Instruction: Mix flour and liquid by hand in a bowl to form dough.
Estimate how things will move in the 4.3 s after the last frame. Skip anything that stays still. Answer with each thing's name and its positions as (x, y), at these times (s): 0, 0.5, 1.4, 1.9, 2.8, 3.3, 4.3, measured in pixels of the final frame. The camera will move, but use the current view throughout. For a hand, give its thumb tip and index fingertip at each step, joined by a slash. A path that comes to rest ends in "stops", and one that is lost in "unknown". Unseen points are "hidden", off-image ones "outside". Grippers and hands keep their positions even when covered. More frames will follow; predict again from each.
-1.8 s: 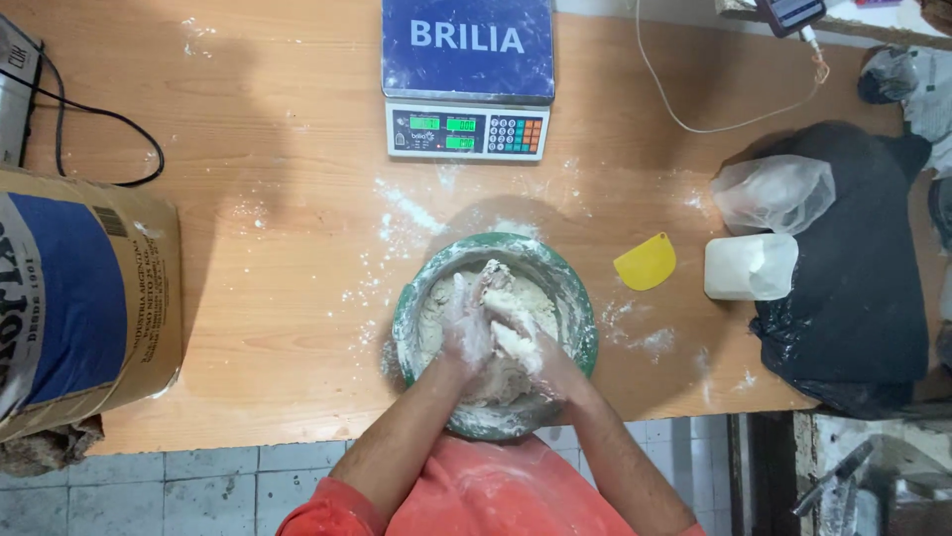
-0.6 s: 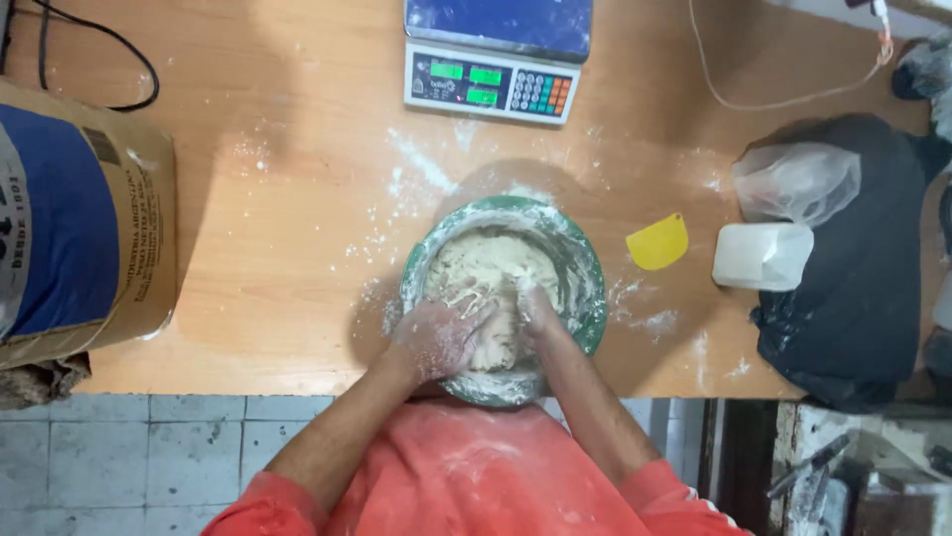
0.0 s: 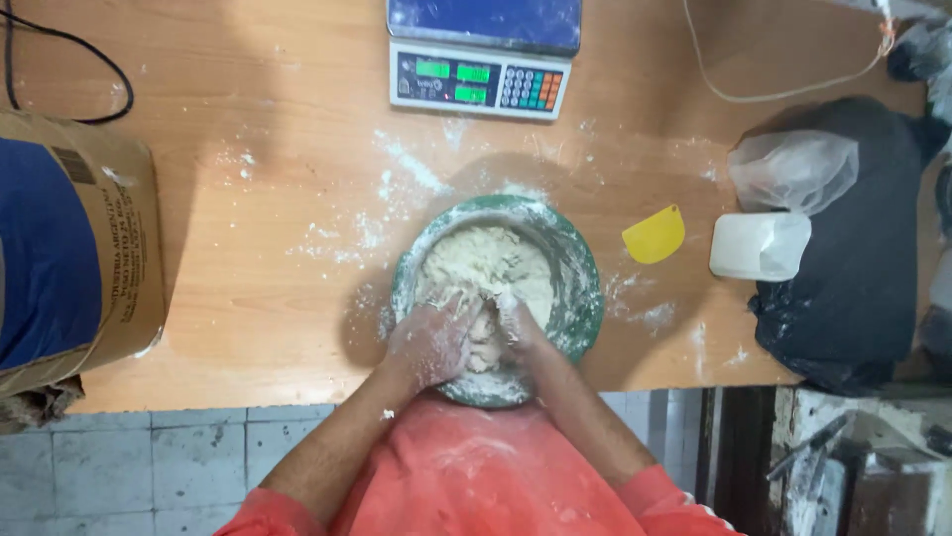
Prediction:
green mixing bowl: (495, 301) (497, 302) (514, 311) (523, 318) stops
shaggy flour dough: (485, 289) (482, 292) (500, 304) (520, 303) (504, 303) stops
left hand: (464, 346)/(479, 303) (467, 349)/(474, 310) (470, 342)/(481, 306) (536, 295)/(537, 276) (413, 249)/(420, 236) (419, 239)/(427, 230) (438, 220)/(450, 217)
right hand: (492, 291)/(477, 289) (539, 324)/(543, 323) (521, 377)/(534, 367) (551, 304)/(536, 289) (514, 291)/(528, 274) (503, 293)/(498, 283) (548, 272)/(513, 257)

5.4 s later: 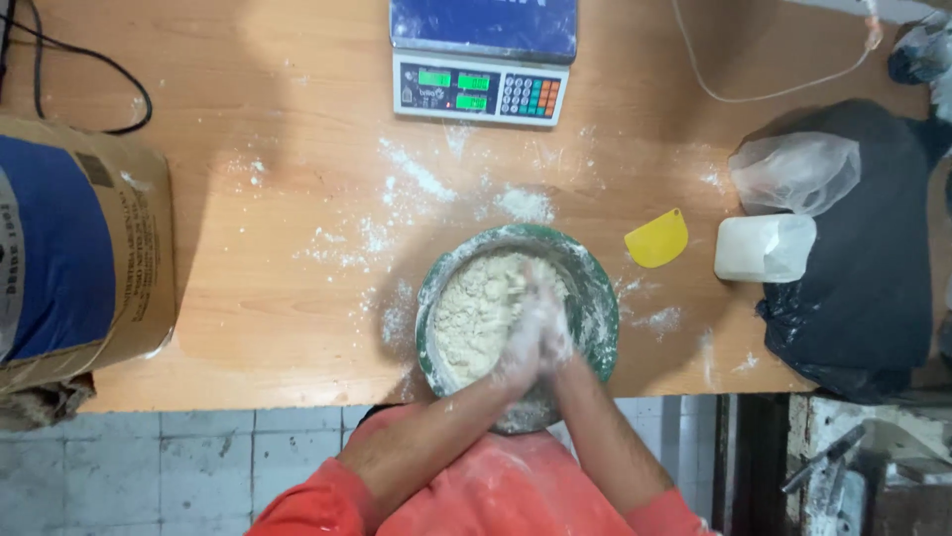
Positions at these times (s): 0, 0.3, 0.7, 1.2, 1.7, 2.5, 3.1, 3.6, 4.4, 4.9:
green mixing bowl: (516, 328) (516, 328) (515, 322) (520, 325) (518, 292) (523, 301) (513, 306) stops
shaggy flour dough: (495, 313) (495, 313) (504, 313) (506, 310) (507, 280) (513, 288) (499, 291) stops
left hand: (532, 297)/(532, 283) (554, 308)/(543, 269) (485, 346)/(491, 318) (498, 372)/(499, 318) (502, 328)/(517, 281) (490, 304)/(504, 273) (524, 317)/(530, 292) (498, 278)/(481, 270) (509, 258)/(520, 235) (521, 300)/(519, 264)
right hand: (543, 268)/(520, 265) (530, 315)/(511, 305) (537, 368)/(547, 358) (513, 337)/(497, 335) (526, 336)/(522, 323) (474, 341)/(468, 350) (515, 312)/(504, 293) (475, 316)/(466, 292) (519, 280)/(492, 267) (534, 274)/(500, 253)

